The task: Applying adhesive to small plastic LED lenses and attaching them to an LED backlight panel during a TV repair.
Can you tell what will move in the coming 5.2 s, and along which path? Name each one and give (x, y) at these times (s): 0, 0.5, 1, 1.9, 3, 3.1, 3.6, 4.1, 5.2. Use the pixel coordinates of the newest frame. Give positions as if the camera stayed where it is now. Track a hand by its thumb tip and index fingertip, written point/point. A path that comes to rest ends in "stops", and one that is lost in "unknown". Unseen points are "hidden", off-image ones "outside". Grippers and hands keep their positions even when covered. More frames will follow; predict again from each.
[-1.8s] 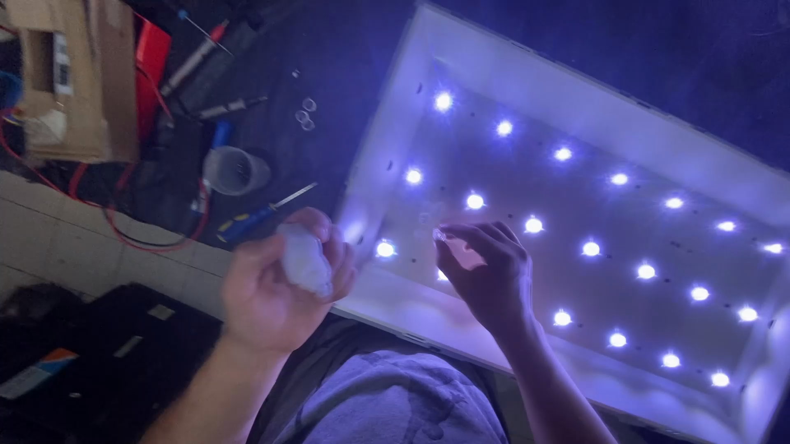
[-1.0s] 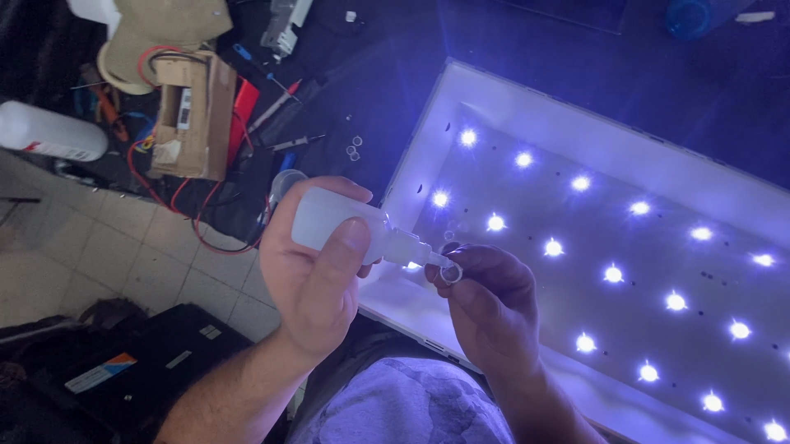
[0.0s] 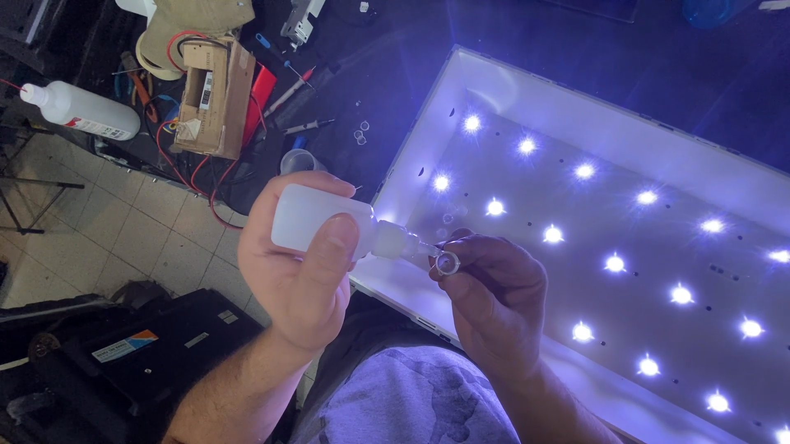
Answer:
small translucent glue bottle: (337, 226) (334, 226) (336, 226) (351, 233) (330, 245) (323, 241) (339, 216) (341, 203) (340, 182)
small clear plastic LED lens: (447, 263) (444, 261) (445, 260) (447, 258) (450, 256) (451, 256) (465, 228) (461, 200) (442, 184)
left hand: (343, 223)/(344, 200) (341, 227)/(339, 200) (344, 225)/(342, 197) (362, 237)/(354, 206) (336, 249)/(330, 210) (328, 243)/(326, 207) (314, 200)/(353, 198) (324, 195)/(347, 191) (327, 177)/(344, 173)
right hand: (445, 276)/(451, 251) (442, 274)/(447, 250) (444, 273)/(448, 250) (446, 273)/(451, 248) (449, 271)/(457, 246) (449, 270)/(456, 248) (461, 242)/(473, 220) (463, 205)/(465, 200) (454, 193)/(443, 166)

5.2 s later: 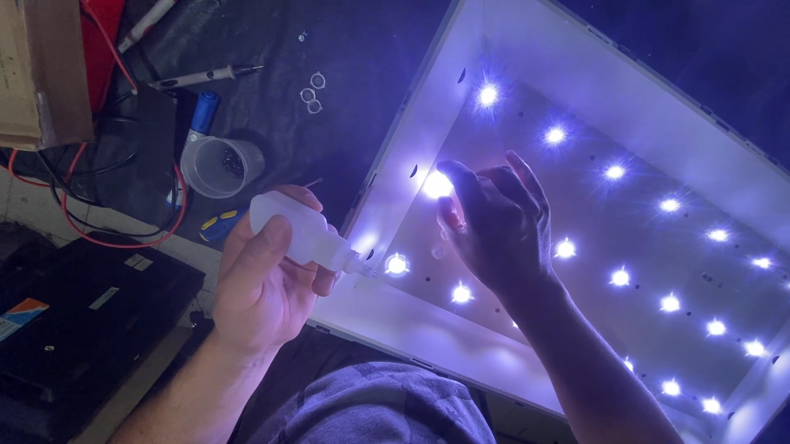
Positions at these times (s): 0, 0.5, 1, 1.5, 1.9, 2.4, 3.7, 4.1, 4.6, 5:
left hand: (278, 226)/(306, 213) (279, 220)/(318, 209) (280, 221)/(320, 207) (280, 220)/(317, 208) (281, 219)/(318, 207) (285, 215)/(320, 204) (285, 211)/(320, 201) stops
right hand: (451, 194)/(442, 164) (453, 194)/(443, 170) (443, 194)/(447, 172) (441, 186)/(452, 183) stops

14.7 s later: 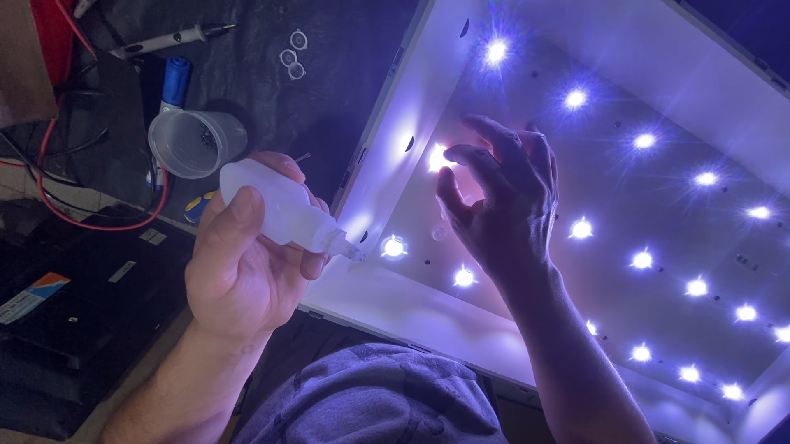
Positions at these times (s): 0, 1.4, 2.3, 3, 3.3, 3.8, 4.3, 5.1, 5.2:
small clear plastic LED lens: (441, 158) (440, 157) (440, 158) (440, 157) (441, 157) (440, 157) (440, 157) (495, 165) (588, 167)
right hand: (451, 161)/(451, 159) (449, 160)/(451, 158) (450, 161)/(453, 158) (450, 160)/(452, 159) (449, 163)/(452, 154) (443, 162)/(452, 153) (447, 160)/(453, 160) (498, 173)/(507, 157) (604, 180)/(580, 175)

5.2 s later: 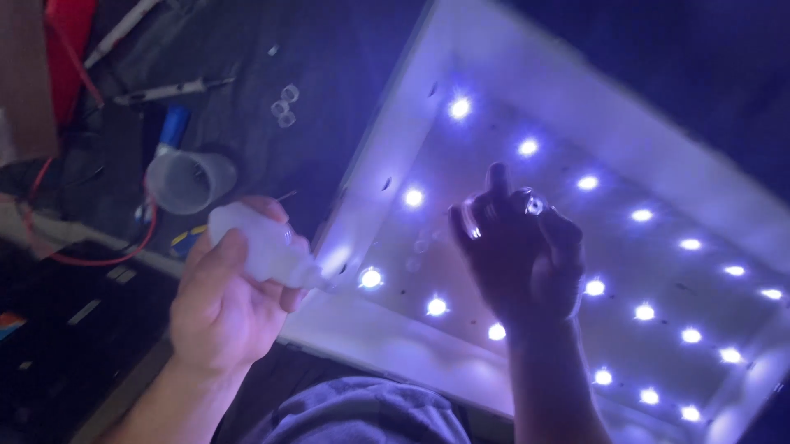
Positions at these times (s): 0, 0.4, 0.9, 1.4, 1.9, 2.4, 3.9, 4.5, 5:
small translucent glue bottle: (262, 245) (262, 254) (264, 256) (268, 248) (309, 182) (348, 190) (336, 193) stops
small clear plastic LED lens: (533, 202) (544, 239) (501, 259) (462, 168) (466, 111) (461, 106) (462, 109) stops
left hand: (238, 234)/(281, 221) (237, 243)/(281, 231) (236, 246)/(280, 227) (240, 232)/(287, 225) (318, 208)/(319, 162) (361, 206)/(346, 177) (345, 216)/(339, 172) stops
right hand: (547, 212)/(528, 208) (551, 247)/(533, 236) (522, 264)/(494, 249) (468, 168)/(475, 159) (468, 117)/(480, 109) (465, 109)/(474, 108) (464, 113)/(473, 107) (469, 116)/(470, 113) (468, 118)/(469, 113)

